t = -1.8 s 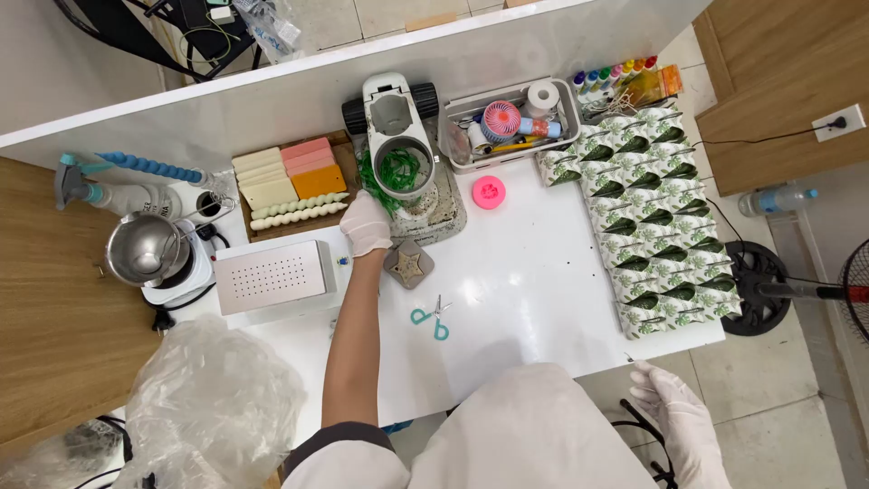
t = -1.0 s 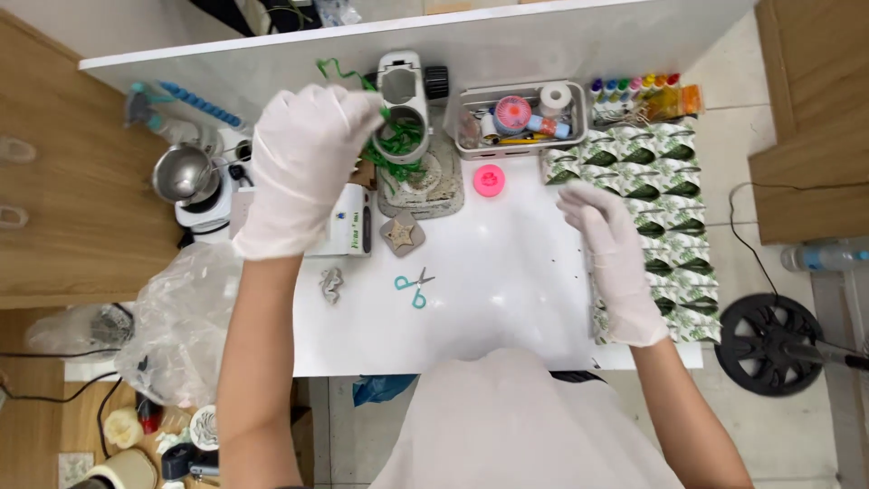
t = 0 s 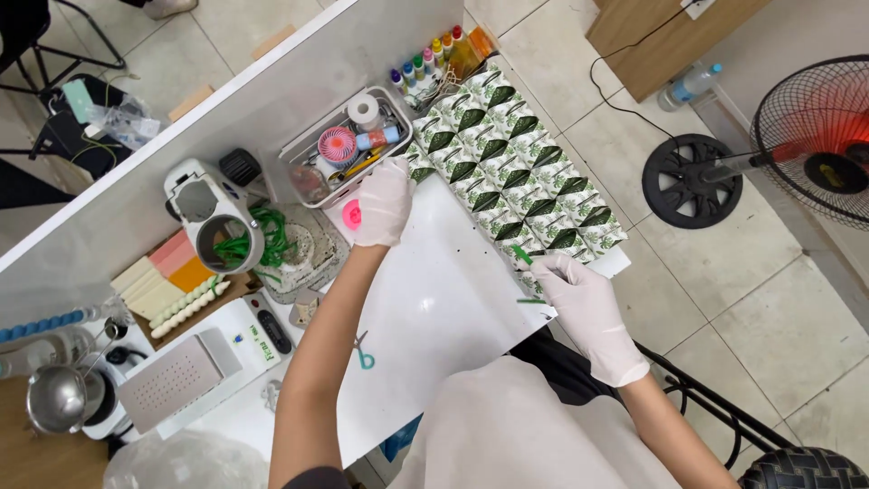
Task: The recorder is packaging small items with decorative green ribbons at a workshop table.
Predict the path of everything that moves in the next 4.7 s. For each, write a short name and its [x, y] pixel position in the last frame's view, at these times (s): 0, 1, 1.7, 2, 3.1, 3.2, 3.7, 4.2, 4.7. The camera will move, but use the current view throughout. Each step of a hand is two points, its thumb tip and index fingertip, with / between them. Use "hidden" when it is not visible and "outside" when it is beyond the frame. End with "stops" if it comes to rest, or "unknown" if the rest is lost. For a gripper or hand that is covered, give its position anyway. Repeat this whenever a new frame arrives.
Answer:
leaf-patterned gift box: [415, 162] [428, 306] [429, 300] [433, 309] [407, 315] [407, 316] [429, 311] [427, 304] [442, 309]
green ribbon: [527, 265] [433, 315] [424, 316] [424, 318] [418, 323] [415, 323] [418, 314] [420, 312] [433, 318]
left hand: [413, 180]/[403, 175] [429, 337]/[417, 329] [427, 327]/[416, 317] [416, 332]/[417, 319] [363, 346]/[370, 349] [365, 348]/[368, 352] [417, 331]/[414, 313] [428, 324]/[422, 314] [431, 331]/[427, 326]
right hand: [537, 268]/[529, 271] [443, 311]/[444, 307] [427, 319]/[435, 309] [427, 322]/[434, 313] [495, 306]/[486, 305] [486, 304]/[474, 300] [437, 319]/[425, 306] [431, 323]/[422, 300] [441, 297]/[438, 306]

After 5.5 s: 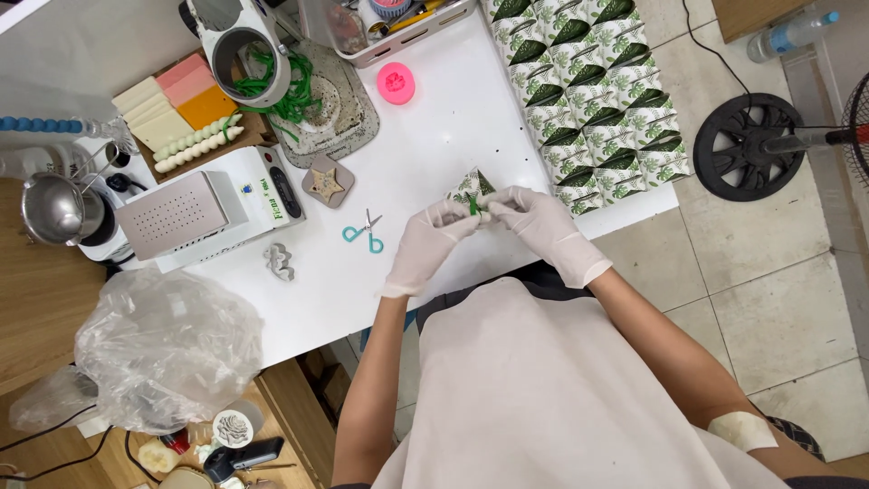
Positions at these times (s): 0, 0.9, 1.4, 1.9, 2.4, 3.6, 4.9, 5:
leaf-patterned gift box: [472, 193] [428, 216] [460, 207] [449, 193] [449, 199] [450, 207] [458, 217] [465, 215]
green ribbon: [472, 204] [443, 218] [452, 209] [443, 200] [443, 204] [452, 203] [459, 206] [460, 206]
left hand: [471, 222]/[471, 218] [452, 247]/[452, 225] [449, 247]/[445, 236] [372, 227]/[373, 230] [379, 228]/[368, 229] [442, 203]/[446, 199] [450, 198]/[454, 191] [451, 201]/[456, 194]
right hand: [493, 207]/[485, 204] [450, 233]/[444, 230] [459, 213]/[459, 214] [507, 166]/[494, 171] [502, 182]/[498, 187] [462, 202]/[461, 193] [473, 191]/[472, 186] [472, 193]/[471, 189]

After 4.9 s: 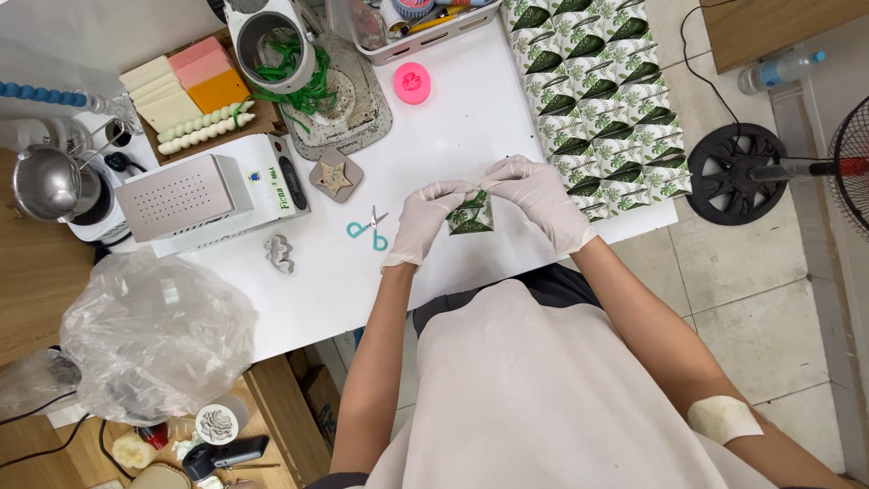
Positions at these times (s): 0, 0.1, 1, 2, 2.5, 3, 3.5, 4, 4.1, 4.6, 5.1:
leaf-patterned gift box: [471, 213] [478, 212] [485, 223] [495, 232] [458, 212] [477, 223] [478, 239] [466, 241] [464, 244] [461, 225] [460, 213]
left hand: [464, 194]/[469, 188] [466, 197]/[470, 191] [481, 219]/[477, 214] [469, 212]/[472, 209] [469, 202]/[462, 195] [468, 210]/[465, 204] [465, 207]/[455, 196] [453, 199]/[443, 185] [456, 202]/[445, 183] [457, 207]/[452, 198] [444, 218]/[444, 213]
right hand: [487, 189]/[486, 184] [487, 190]/[486, 186] [479, 213]/[480, 207] [486, 208]/[487, 203] [483, 202]/[485, 200] [487, 212]/[490, 206] [473, 222]/[469, 195] [492, 183]/[477, 172] [485, 186]/[468, 192] [472, 206]/[470, 202] [477, 212]/[481, 210]

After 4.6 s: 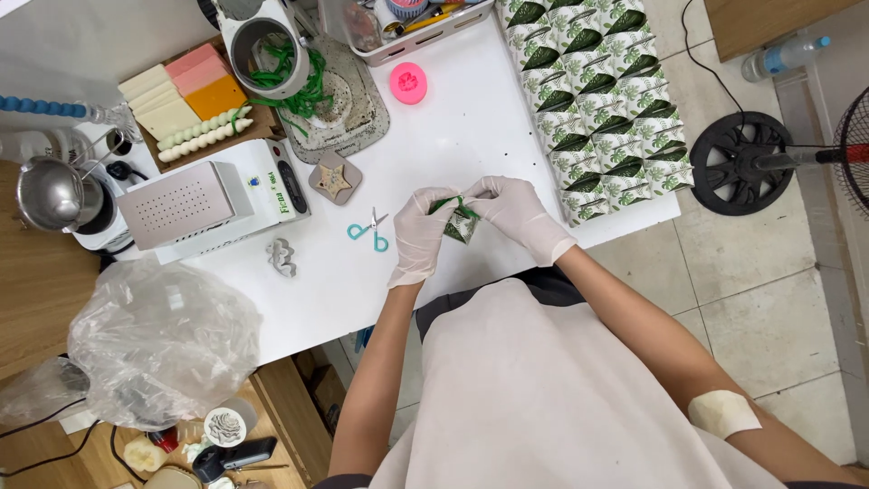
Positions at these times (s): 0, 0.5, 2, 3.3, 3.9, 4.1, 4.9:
leaf-patterned gift box: [460, 223] [459, 210] [462, 231] [459, 214] [462, 72] [452, 58] [448, 52]
green ribbon: [458, 205] [459, 210] [459, 228] [458, 214] [461, 72] [452, 55] [442, 43]
left hand: [456, 205]/[451, 196] [444, 215]/[443, 211] [409, 156]/[406, 128] [455, 277]/[442, 281] [428, 259]/[415, 263] [423, 255]/[411, 259] [366, 233]/[362, 240]
right hand: [471, 203]/[469, 199] [476, 208]/[481, 206] [487, 148]/[446, 141] [461, 227]/[473, 217] [471, 69]/[465, 60] [461, 47]/[455, 37] [453, 76]/[449, 42]

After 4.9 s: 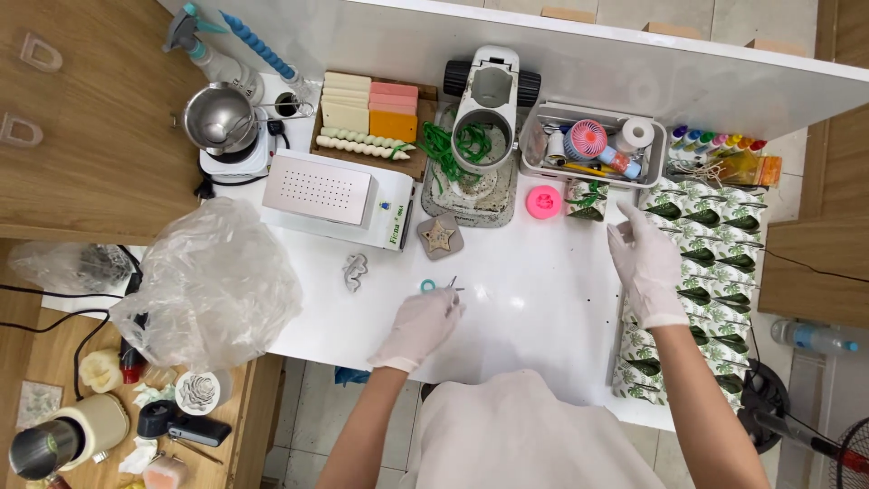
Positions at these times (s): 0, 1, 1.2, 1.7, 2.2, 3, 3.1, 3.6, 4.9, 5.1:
leaf-patterned gift box: [638, 382] [638, 382] [638, 382] [638, 382] [638, 382] [636, 371] [636, 378] [563, 340] stops
green ribbon: hidden hidden hidden [487, 218] [621, 400] [716, 472] [713, 469] [632, 394] [571, 349] [581, 346]
left hand: [461, 307]/[451, 308] [402, 122]/[404, 125] [399, 113]/[399, 115] [486, 269]/[484, 268] [561, 414]/[560, 408] [657, 401]/[651, 388] [653, 402]/[648, 391] [581, 355]/[566, 352] [563, 354]/[565, 338] [553, 346]/[551, 340]
right hand: [608, 232]/[620, 205] [575, 359]/[583, 346] [578, 357]/[586, 342] [538, 304]/[493, 302] [663, 381]/[650, 375] [732, 488]/[723, 477] [727, 484]/[717, 473] [640, 405]/[634, 395] [581, 359]/[583, 353] [583, 362]/[587, 356]

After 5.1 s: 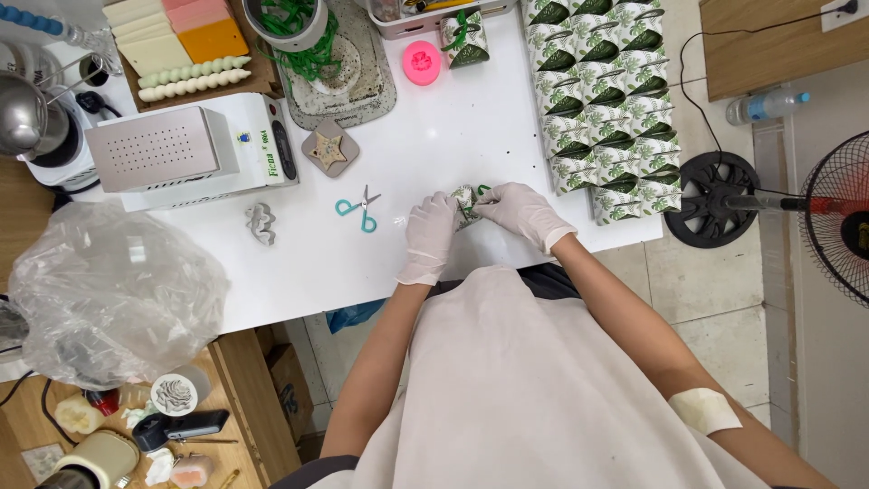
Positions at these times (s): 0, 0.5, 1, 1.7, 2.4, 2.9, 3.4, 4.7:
leaf-patterned gift box: [464, 205] [446, 199] [459, 192] [470, 193] [458, 196] [389, 225] [465, 213] [451, 218]
green ribbon: [474, 198] [469, 197] [475, 191] [475, 194] [477, 210] [440, 236] [453, 205] [444, 218]
left hand: [451, 211]/[447, 207] [402, 212]/[406, 217] [469, 202]/[465, 186] [479, 202]/[481, 194] [471, 197]/[479, 196] [428, 236]/[425, 222] [443, 235]/[442, 226] [442, 238]/[435, 226]
right hand: [477, 211]/[484, 205] [530, 195]/[525, 199] [483, 196]/[487, 184] [496, 169]/[491, 172] [500, 203]/[498, 203] [463, 206]/[448, 203] [464, 187]/[458, 191] [472, 220]/[472, 212]

